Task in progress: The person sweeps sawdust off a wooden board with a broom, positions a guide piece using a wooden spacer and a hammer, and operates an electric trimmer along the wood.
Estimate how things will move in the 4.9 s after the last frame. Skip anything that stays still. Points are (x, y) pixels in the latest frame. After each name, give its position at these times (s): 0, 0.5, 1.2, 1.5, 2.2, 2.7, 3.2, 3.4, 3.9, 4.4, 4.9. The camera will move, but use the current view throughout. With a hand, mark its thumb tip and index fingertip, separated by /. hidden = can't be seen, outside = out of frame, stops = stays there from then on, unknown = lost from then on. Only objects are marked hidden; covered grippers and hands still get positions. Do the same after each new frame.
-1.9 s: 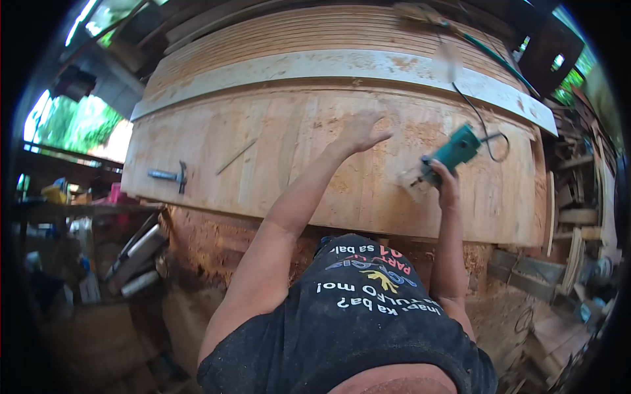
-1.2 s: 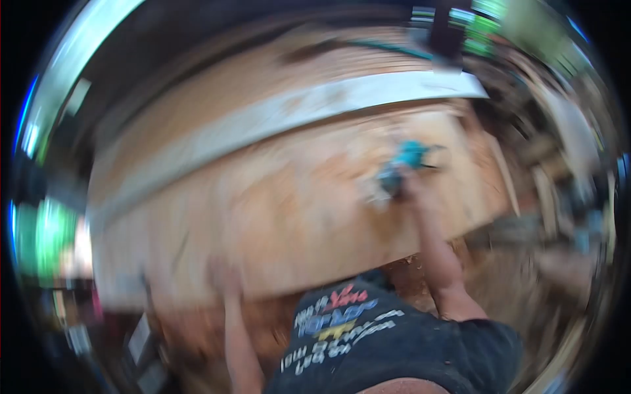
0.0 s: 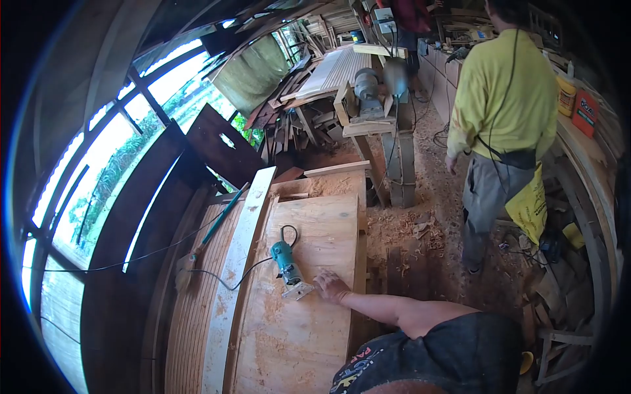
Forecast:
right hand: (315, 286)/(315, 278) (318, 291)/(316, 282) (325, 298)/(320, 288) (326, 297)/(322, 283) (327, 292)/(325, 280) (329, 290)/(327, 284) (326, 292)/(323, 287) stops

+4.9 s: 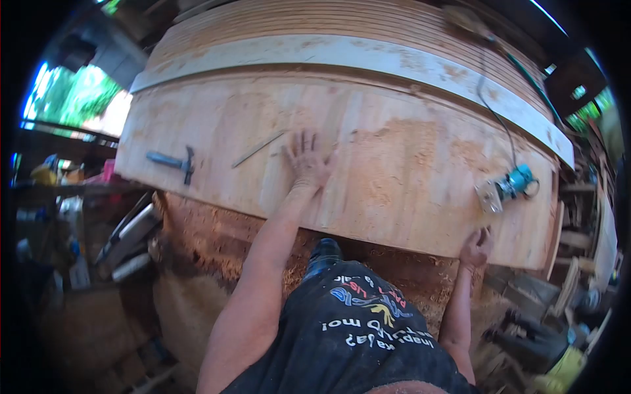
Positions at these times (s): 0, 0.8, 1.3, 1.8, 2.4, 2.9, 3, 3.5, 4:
left hand: (332, 153)/(314, 132) (391, 131)/(382, 102) unknown
right hand: (478, 231)/(483, 228) (371, 333)/(369, 333) (341, 327)/(340, 327) (371, 327)/(369, 327) (362, 334)/(362, 334) (433, 288)/(429, 285) (443, 250)/(443, 246) (312, 133)/(320, 122) (324, 128)/(337, 120)

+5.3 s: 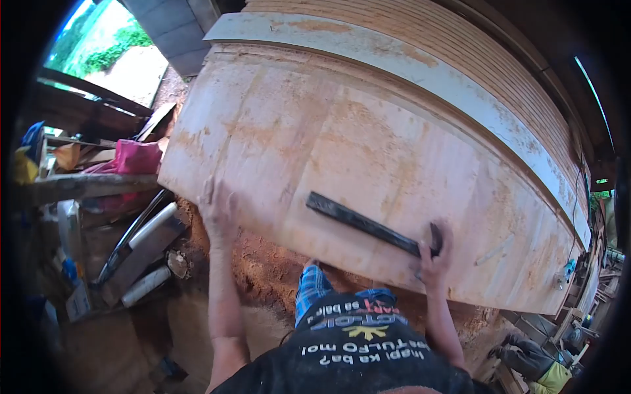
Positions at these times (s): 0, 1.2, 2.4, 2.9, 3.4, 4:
black claw hammer: (380, 231) (375, 229) (377, 233) (377, 235) (391, 277) (401, 316)
left hand: (234, 196)/(223, 181) (235, 187)/(218, 168) (183, 95)/(183, 83) (345, 160)/(355, 127) (343, 164)/(340, 129) (342, 158)/(338, 124)
right hand: (427, 242)/(438, 225) (398, 243)/(416, 231) (401, 239)/(406, 229) (393, 233)/(404, 238) (408, 272)/(433, 270) (396, 328)/(408, 322)

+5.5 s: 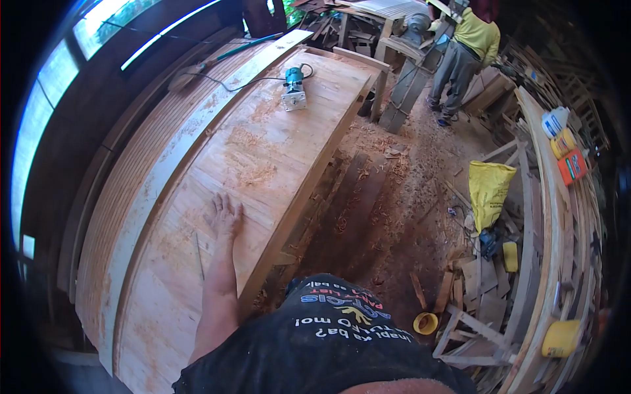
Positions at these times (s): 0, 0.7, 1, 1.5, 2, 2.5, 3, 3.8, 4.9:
teal electric trimmer: (294, 85) (294, 85) (294, 85) (294, 85) (290, 87) (310, 68) (356, 50) (353, 63) (353, 63)
black claw hammer: hidden (357, 164) (335, 140) (321, 133) (321, 133) (321, 133) (321, 133) (325, 136) (321, 126)
left hand: (240, 205)/(224, 194) (221, 185)/(205, 184) (219, 175)/(207, 181) (275, 164)/(259, 171) (278, 158)/(262, 167) (296, 165)/(278, 176) (308, 165)/(295, 181) (307, 127)/(294, 134) (304, 120)/(294, 125)
right hand: (388, 325)/(392, 325) (366, 168)/(362, 158) (342, 135)/(333, 130) (308, 84)/(313, 87) (283, 88)/(290, 93) (310, 70)/(307, 73) (354, 50)/(349, 49) (329, 44)/(327, 42) (266, 88)/(267, 91)

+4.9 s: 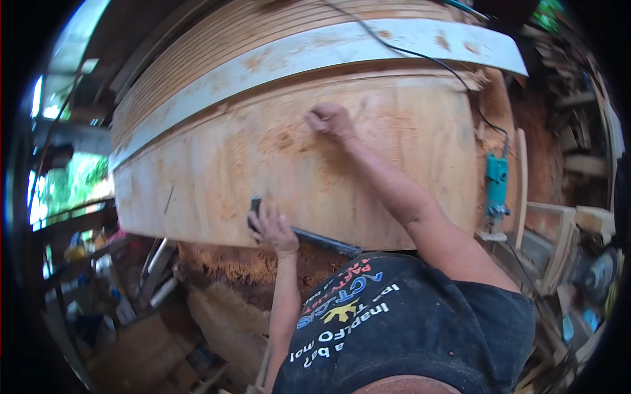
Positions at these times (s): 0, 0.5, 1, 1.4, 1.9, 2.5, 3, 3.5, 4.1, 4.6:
black claw hammer: (301, 234) (288, 229) (288, 229) (285, 232) (252, 218) (239, 224) (244, 220) stops
broom with teal handle: (456, 5) (456, 5) (456, 5) (456, 5) (456, 5) (456, 5) (456, 5) (456, 5) outside outside
left hand: (285, 216)/(277, 206) (269, 266)/(250, 259) (314, 328)/(317, 328) (289, 318)/(293, 317) (205, 275)/(203, 272) (206, 244)/(202, 232) (324, 198)/(321, 173) (347, 190)/(342, 157) stops
right hand: (307, 116)/(311, 117) (276, 218)/(273, 203) (280, 201)/(282, 189) (256, 227)/(252, 216) (218, 216)/(216, 204) (259, 249)/(265, 242) (366, 134)/(372, 130) (432, 7)/outside (430, 1)/outside outside

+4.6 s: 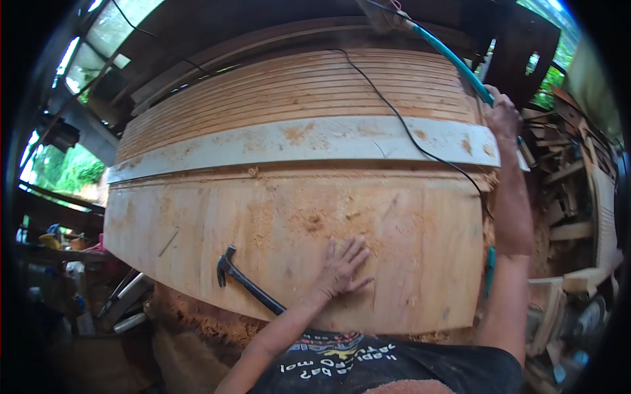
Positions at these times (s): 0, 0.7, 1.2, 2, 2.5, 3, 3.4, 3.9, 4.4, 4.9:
black claw hammer: (252, 289) (252, 289) (260, 294) (208, 324) (210, 366) (216, 366) (190, 353) (239, 309) (228, 304) (228, 304)
broom with teal handle: (439, 45) (293, 283) (504, 335) (411, 297) (294, 288) (304, 326) (367, 332) (355, 378) (242, 302) (175, 280)
thin wooden spacer stick: (169, 243) (169, 243) (169, 243) (169, 243) (169, 243) (169, 243) (169, 243) (169, 243) (169, 243) (156, 254)
left hand: (369, 278)/(367, 249) (320, 331)/(322, 312) (292, 328)/(287, 307) (213, 340)/(208, 340) (200, 355)/(202, 358) (211, 349)/(211, 352) (209, 352)/(204, 348) (290, 322)/(284, 310) (169, 250)/(164, 239) (158, 264)/(156, 265)
right hand: (485, 101)/(486, 88) (314, 377)/(324, 358) (461, 359)/(482, 348) (404, 374)/(420, 357) (292, 354)/(302, 337) (310, 387)/(325, 379) (342, 371)/(362, 363) outside/(356, 392) (236, 337)/(250, 326) (181, 342)/(189, 326)

